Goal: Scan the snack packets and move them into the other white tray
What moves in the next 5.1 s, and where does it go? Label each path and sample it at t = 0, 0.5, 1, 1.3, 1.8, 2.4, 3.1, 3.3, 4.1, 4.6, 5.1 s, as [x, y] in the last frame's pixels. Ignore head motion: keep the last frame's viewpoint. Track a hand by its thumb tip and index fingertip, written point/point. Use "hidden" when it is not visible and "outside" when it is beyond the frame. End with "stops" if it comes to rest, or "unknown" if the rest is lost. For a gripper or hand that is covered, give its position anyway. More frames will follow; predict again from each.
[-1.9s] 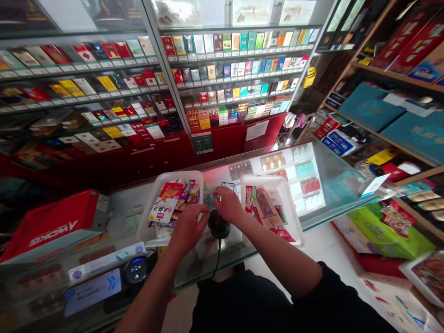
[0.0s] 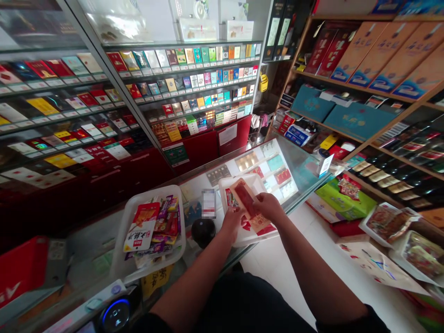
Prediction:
tan flat snack packet: [248, 203] [235, 206] [218, 204] [217, 208] [202, 196] [190, 195] [182, 195] [163, 196] [121, 228] [131, 225] [131, 225]
left hand: [249, 208]/[244, 210] [231, 202]/[229, 212] [210, 198]/[220, 201] [212, 200]/[218, 198] [203, 200]/[196, 194] [186, 204]/[187, 190] [181, 205]/[180, 195] [163, 202]/[162, 197] unknown
right hand: [255, 204]/[254, 204] [247, 205]/[248, 211] [238, 200]/[234, 201] [235, 194]/[230, 192] [217, 199]/[218, 194] [210, 198]/[206, 192] [204, 200]/[201, 196] [188, 202]/[184, 199] [134, 235]/[134, 229] [157, 218]/[160, 219] [207, 202]/[208, 199]

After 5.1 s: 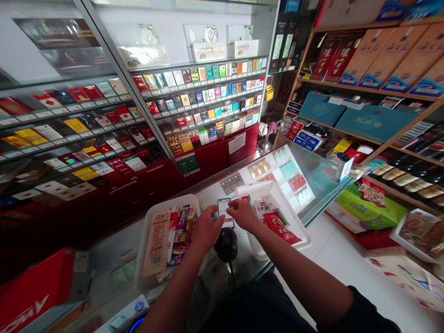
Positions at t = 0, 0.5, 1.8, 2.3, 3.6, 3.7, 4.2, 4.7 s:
long narrow red snack packet: hidden hidden hidden [261, 214] [239, 213] [237, 214] [229, 213] [227, 213]
left hand: [222, 215]/[219, 208] [248, 217]/[253, 210] [251, 214]/[253, 209] [253, 211]/[255, 204] [229, 210]/[226, 211] [227, 211]/[223, 212] [215, 211]/[216, 215] [216, 215]/[213, 215]
right hand: [229, 210]/[228, 207] [251, 216]/[251, 215] [253, 222]/[254, 226] [271, 222]/[267, 222] [254, 210]/[251, 210] [252, 210]/[251, 210] [247, 207]/[247, 213] [243, 209]/[246, 211]

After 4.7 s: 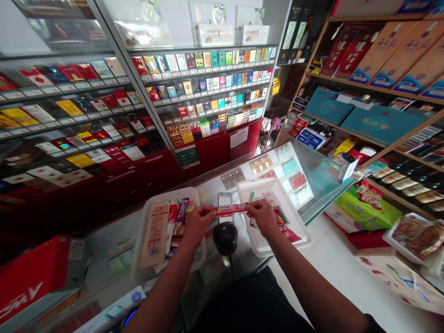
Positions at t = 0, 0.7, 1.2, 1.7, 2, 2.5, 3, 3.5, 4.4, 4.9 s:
long narrow red snack packet: [231, 210] [217, 211] [211, 216] [195, 218] [171, 230] [157, 248] [153, 248] stops
left hand: [218, 211]/[214, 210] [202, 212]/[199, 205] [194, 216]/[195, 209] [176, 219]/[178, 217] [152, 229]/[153, 226] [145, 231]/[145, 230] [180, 216]/[180, 216] [234, 201]/[237, 201] [249, 207]/[251, 201] [255, 200]/[254, 196]
right hand: [246, 205]/[248, 208] [237, 209]/[234, 202] [232, 215]/[225, 209] [217, 218]/[211, 216] [194, 235]/[191, 234] [172, 266]/[167, 261] [202, 223]/[201, 224] [246, 205]/[243, 203] [248, 194]/[244, 194] [256, 195]/[253, 194]

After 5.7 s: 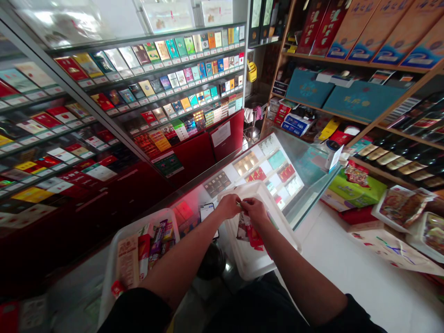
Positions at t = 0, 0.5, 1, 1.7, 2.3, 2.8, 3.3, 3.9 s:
small green snack packet: [241, 203] [226, 204] [213, 215] [209, 218] [210, 220] stops
left hand: [242, 209]/[240, 206] [221, 207]/[219, 214] [200, 230]/[201, 229] [194, 237]/[194, 235] [196, 239]/[196, 235] [196, 242]/[195, 237] [193, 240]/[196, 235] [192, 241]/[197, 233]
right hand: [240, 201]/[243, 202] [231, 205]/[232, 203] [218, 223]/[218, 218] [212, 228]/[216, 226] [213, 228]/[215, 227] [214, 232]/[216, 229] [216, 231]/[213, 227] [216, 231]/[214, 234]

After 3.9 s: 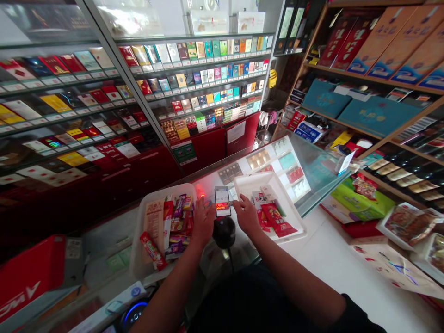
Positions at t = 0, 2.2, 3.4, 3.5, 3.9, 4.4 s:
small green snack packet: [222, 203] [167, 260] hidden hidden hidden hidden
wide red snack pouch: [278, 220] [278, 220] [277, 214] [277, 213] [277, 212] [280, 207]
left hand: [213, 206]/[216, 204] [155, 257]/[155, 249] [279, 215]/[276, 215] [280, 215]/[277, 215] [276, 209]/[278, 215] [275, 206]/[275, 213]
right hand: [235, 201]/[231, 205] [173, 259]/[173, 258] [277, 214]/[278, 213] [278, 215]/[279, 214] [274, 223]/[277, 212] [285, 209]/[282, 207]

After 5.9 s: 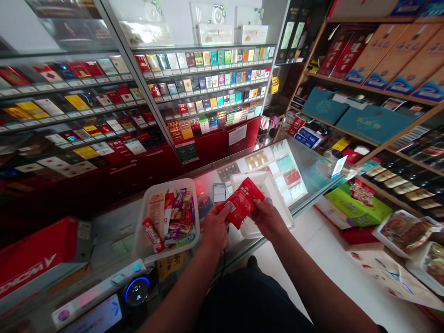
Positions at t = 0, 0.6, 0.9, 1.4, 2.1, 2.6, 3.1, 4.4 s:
wide red snack pouch: [242, 203] [229, 191] [220, 185] [214, 182] [210, 188] [212, 192] [202, 185] [157, 217]
left hand: [232, 204]/[229, 205] [224, 195]/[226, 197] [216, 187]/[218, 186] [212, 187]/[210, 190] [205, 192]/[204, 196] [207, 199]/[207, 198] [197, 190]/[194, 191] [149, 215]/[144, 217]
right hand: [255, 200]/[252, 197] [234, 202]/[233, 198] [231, 198]/[231, 199] [229, 191]/[232, 196] [231, 194]/[228, 195] [232, 195]/[230, 195] [224, 190]/[222, 191] [173, 230]/[178, 230]

